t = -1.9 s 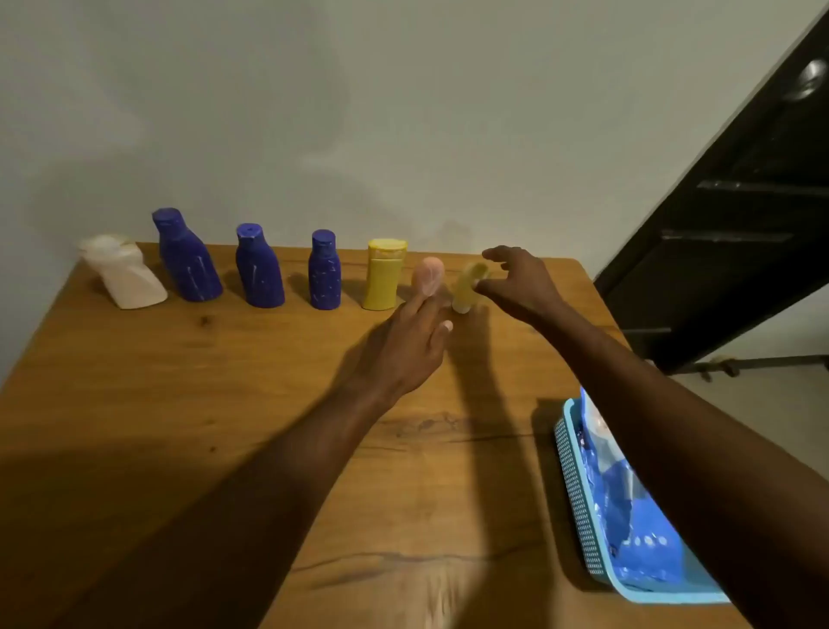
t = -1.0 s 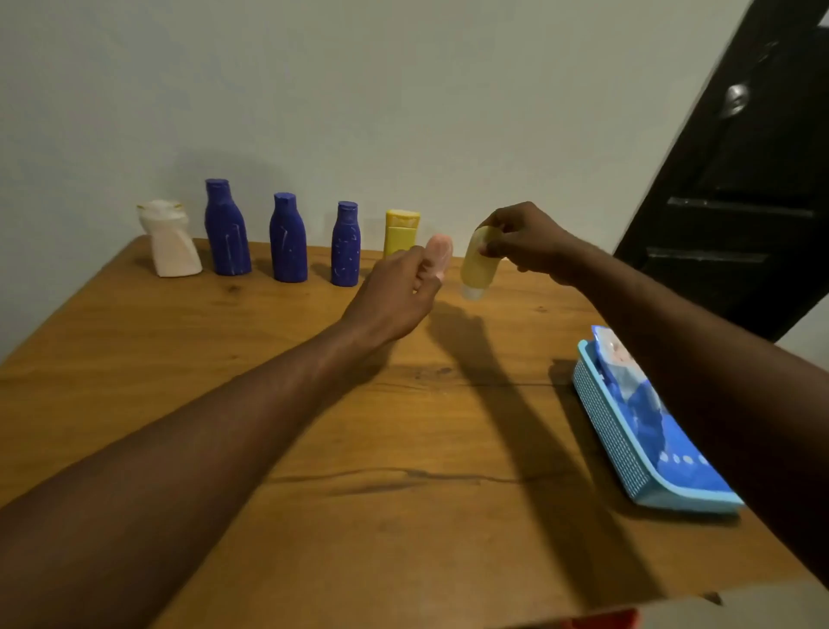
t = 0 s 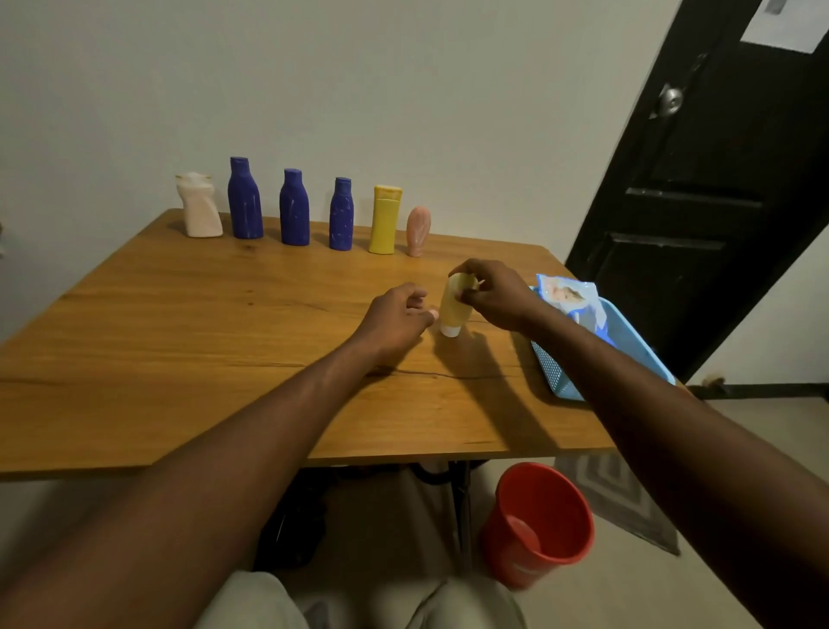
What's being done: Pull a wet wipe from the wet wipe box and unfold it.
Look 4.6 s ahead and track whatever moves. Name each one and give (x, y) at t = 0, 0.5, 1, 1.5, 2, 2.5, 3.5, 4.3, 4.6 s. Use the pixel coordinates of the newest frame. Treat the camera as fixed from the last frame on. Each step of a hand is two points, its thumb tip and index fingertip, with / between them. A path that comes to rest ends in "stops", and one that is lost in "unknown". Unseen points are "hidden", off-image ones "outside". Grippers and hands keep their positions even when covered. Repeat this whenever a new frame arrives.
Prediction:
white wet wipe: hidden hidden hidden hidden hidden (599, 304) (521, 299) (497, 309) (499, 313)
left hand: (434, 309)/(424, 284) (458, 279)/(452, 242) (581, 299)/(582, 279) (575, 339)/(569, 325) (577, 331)/(568, 306) (582, 332)/(564, 316) (500, 294)/(489, 273) (462, 292)/(460, 287) (448, 295)/(457, 291)
right hand: (460, 292)/(454, 276) (484, 269)/(485, 242) (596, 288)/(587, 283) (574, 342)/(578, 341) (578, 332)/(578, 341) (619, 284)/(611, 289) (546, 301)/(518, 298) (544, 296)/(549, 297) (546, 305)/(568, 298)

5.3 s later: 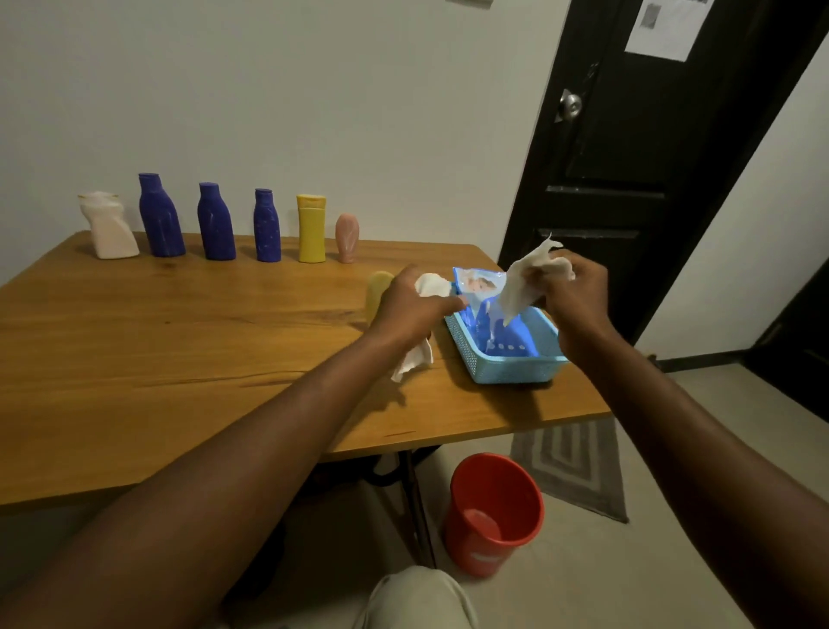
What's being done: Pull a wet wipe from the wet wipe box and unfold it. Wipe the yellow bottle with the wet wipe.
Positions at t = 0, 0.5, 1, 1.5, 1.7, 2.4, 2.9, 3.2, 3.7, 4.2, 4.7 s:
pale yellow squeeze bottle with white cap: (377, 296) (377, 296) (377, 296) (377, 296) (377, 296) (377, 296) (377, 296) (377, 296) (377, 296) (376, 299) (338, 286)
white wet wipe: (421, 331) (432, 343) (441, 354) (448, 353) (444, 347) (398, 314) (394, 327) (393, 328) (403, 316) (408, 274) (356, 284)
white wet wipe: (530, 276) (499, 317) hidden hidden hidden hidden hidden hidden hidden hidden hidden
left hand: (463, 299)/(438, 287) (494, 317)/(477, 309) (479, 323)/(477, 325) (491, 311)/(476, 317) (472, 297)/(472, 304) (391, 290)/(383, 276) (349, 276)/(371, 288) (381, 318)/(381, 303) (365, 305)/(360, 279) (388, 318)/(377, 295) (351, 305)/(356, 298)
right hand: (535, 271)/(526, 266) (496, 323)/(493, 326) (492, 331)/(484, 332) (493, 328)/(483, 323) (500, 302)/(492, 301) (424, 298)/(422, 302) (418, 323)/(401, 316) (419, 320)/(396, 312) (405, 306)/(413, 300) (417, 275)/(410, 260) (355, 320)/(346, 289)

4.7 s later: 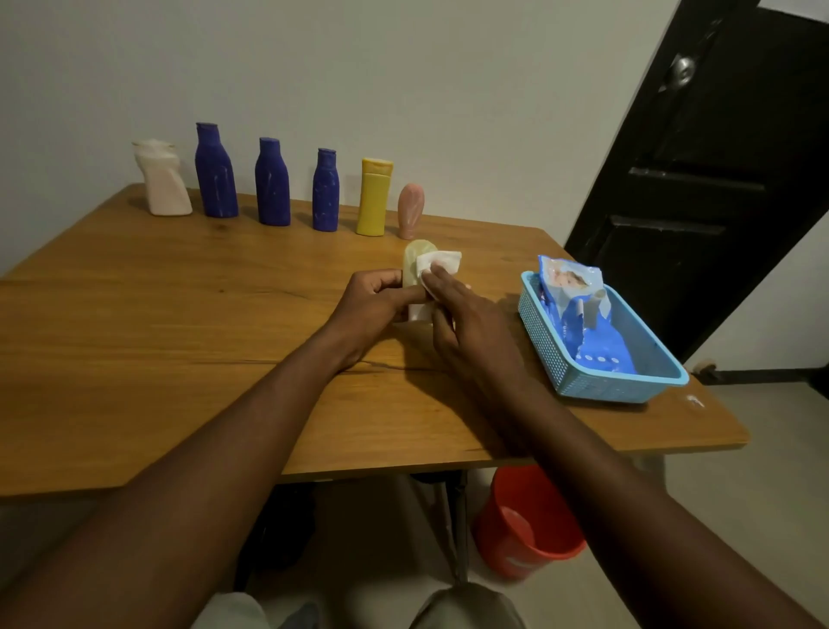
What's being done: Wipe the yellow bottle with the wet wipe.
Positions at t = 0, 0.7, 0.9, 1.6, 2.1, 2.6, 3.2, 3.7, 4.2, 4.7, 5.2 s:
pale yellow squeeze bottle with white cap: (414, 268) (416, 273) (428, 277) (435, 277) (431, 293) (435, 293) (430, 295) (423, 294) (435, 287) (431, 272) (434, 289)
white wet wipe: (438, 268) (440, 270) (447, 275) (435, 293) (442, 261) (447, 266) (429, 271) (432, 267) (456, 256) (447, 285) (449, 255)
left hand: (429, 291)/(433, 284) (431, 301)/(436, 285) (438, 313)/(441, 282) (437, 323)/(443, 289) (436, 314)/(438, 294) (439, 318)/(441, 294) (432, 312)/(439, 298) (431, 304)/(438, 290) (436, 302)/(437, 292) (429, 291)/(436, 286) (434, 309)/(440, 290)
right hand: (434, 309)/(424, 272) (438, 310)/(423, 281) (449, 294)/(441, 274) (444, 302)/(432, 293) (446, 275)/(439, 257) (453, 280)/(441, 257) (436, 305)/(419, 278) (446, 298)/(423, 276) (466, 264)/(449, 241) (450, 306)/(440, 279) (455, 286)/(440, 257)

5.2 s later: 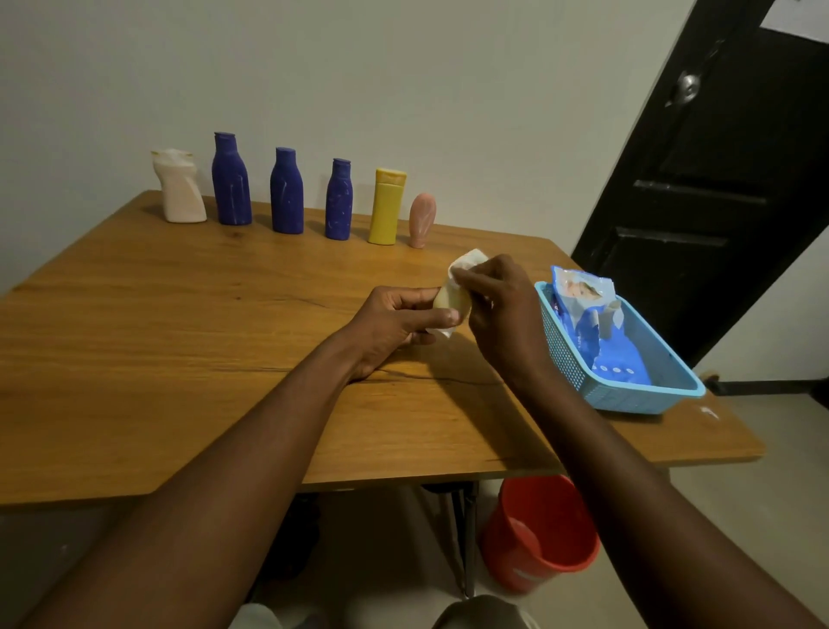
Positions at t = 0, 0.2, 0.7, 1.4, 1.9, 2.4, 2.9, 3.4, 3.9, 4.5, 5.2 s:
pale yellow squeeze bottle with white cap: (451, 298) (464, 281) (464, 297) (449, 281) (442, 297) (435, 285) (441, 286) (442, 307) (448, 287) (428, 313) (435, 310)
white wet wipe: (466, 265) (452, 295) (489, 269) (451, 298) (461, 287) (421, 318) (426, 316) (470, 278) (423, 316) (440, 282) (448, 274)
left hand: (452, 318)/(456, 299) (452, 322)/(456, 299) (455, 311)/(458, 307) (442, 301)/(450, 285) (440, 287)/(459, 300) (422, 281)/(446, 301) (427, 284)/(451, 298) (436, 290)/(452, 300) (427, 285)/(449, 303) (427, 303)/(448, 292) (428, 310)/(444, 296)
right hand: (471, 295)/(458, 267) (472, 321)/(446, 299) (492, 281)/(487, 261) (458, 310)/(455, 292) (464, 299)/(460, 284) (414, 358)/(411, 330) (428, 336)/(421, 312) (475, 292)/(470, 271) (413, 349)/(413, 315) (435, 309)/(430, 285) (459, 272)/(453, 259)

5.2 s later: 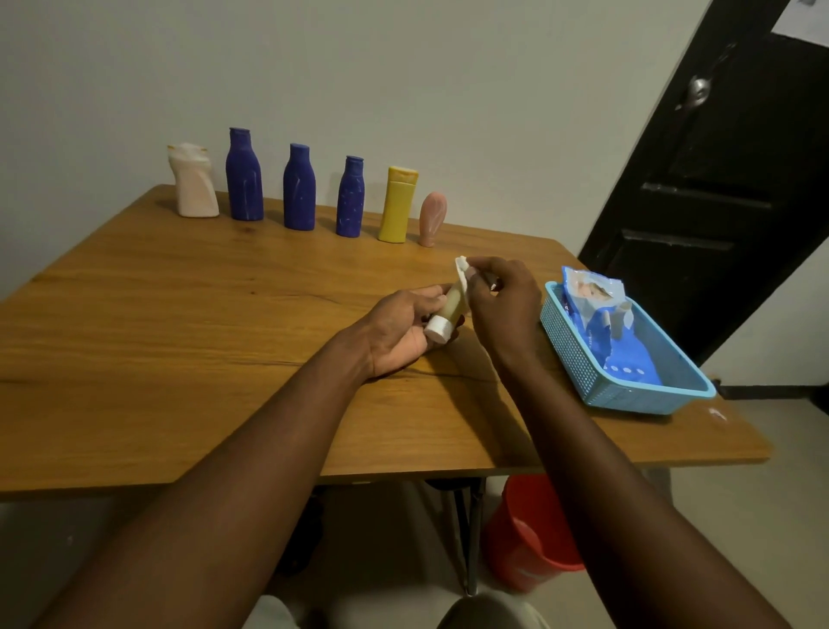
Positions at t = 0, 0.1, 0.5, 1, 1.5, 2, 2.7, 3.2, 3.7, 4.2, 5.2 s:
pale yellow squeeze bottle with white cap: (448, 309) (445, 308) (451, 278) (437, 298) (439, 284) (439, 282) (446, 307) (457, 305) (454, 307) (444, 304) (438, 271)
white wet wipe: (462, 272) (456, 274) (431, 312) (452, 282) (432, 299) (429, 313) (468, 262) (476, 278) (479, 279) (474, 273) (436, 296)
left hand: (441, 308)/(457, 294) (438, 307)/(455, 294) (439, 274)/(458, 289) (428, 279)/(446, 288) (424, 280)/(445, 290) (424, 278)/(440, 285) (447, 290)/(466, 287) (463, 303)/(470, 287) (455, 295)/(466, 281) (446, 290)/(453, 276) (419, 275)/(431, 254)
right hand: (474, 271)/(468, 257) (466, 276)/(461, 262) (448, 310)/(438, 294) (463, 302)/(454, 278) (450, 308)/(442, 284) (440, 326)/(433, 300) (455, 293)/(448, 273) (485, 300)/(481, 270) (470, 263)/(471, 261) (462, 282)/(466, 263) (440, 306)/(433, 294)

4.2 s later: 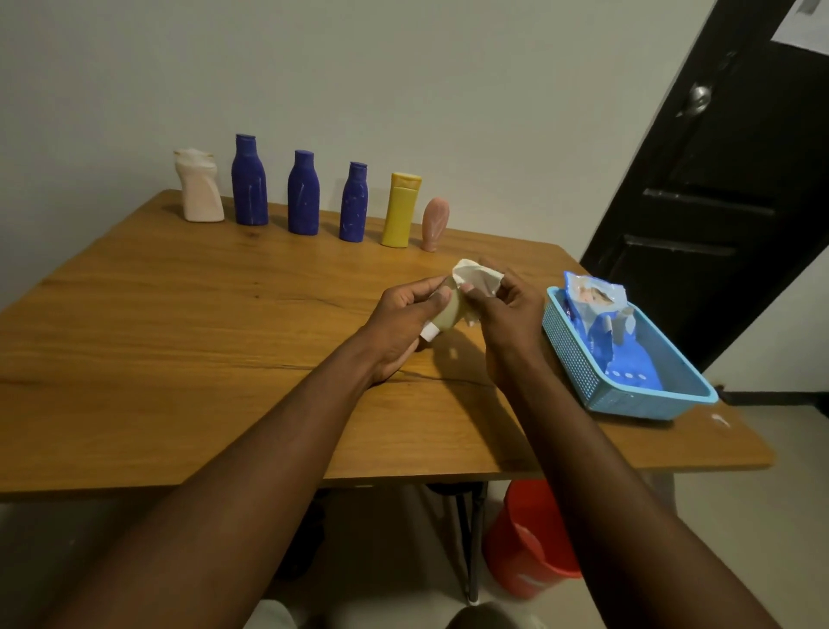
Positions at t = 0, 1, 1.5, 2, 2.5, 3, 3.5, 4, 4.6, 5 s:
pale yellow squeeze bottle with white cap: (446, 309) (440, 276) (447, 278) (433, 280) (436, 280) (447, 296) (441, 293) (440, 288) (443, 298) (446, 283)
white wet wipe: (475, 278) (438, 301) (437, 304) (451, 313) (427, 307) (461, 268) (455, 283) (435, 303) (457, 263) (425, 312)
left hand: (448, 295)/(455, 281) (421, 279)/(433, 259) (440, 279)/(450, 279) (433, 260)/(450, 282) (424, 272)/(448, 294) (434, 280)/(455, 287) (427, 278)/(448, 289) (422, 278)/(447, 289) (437, 283)/(454, 288) (432, 277)/(456, 292)
right hand: (464, 286)/(468, 268) (442, 310)/(435, 298) (444, 315)/(437, 294) (456, 314)/(451, 300) (432, 316)/(425, 307) (479, 285)/(466, 260) (473, 301)/(459, 276) (450, 322)/(442, 293) (469, 281)/(458, 256) (431, 323)/(428, 293)

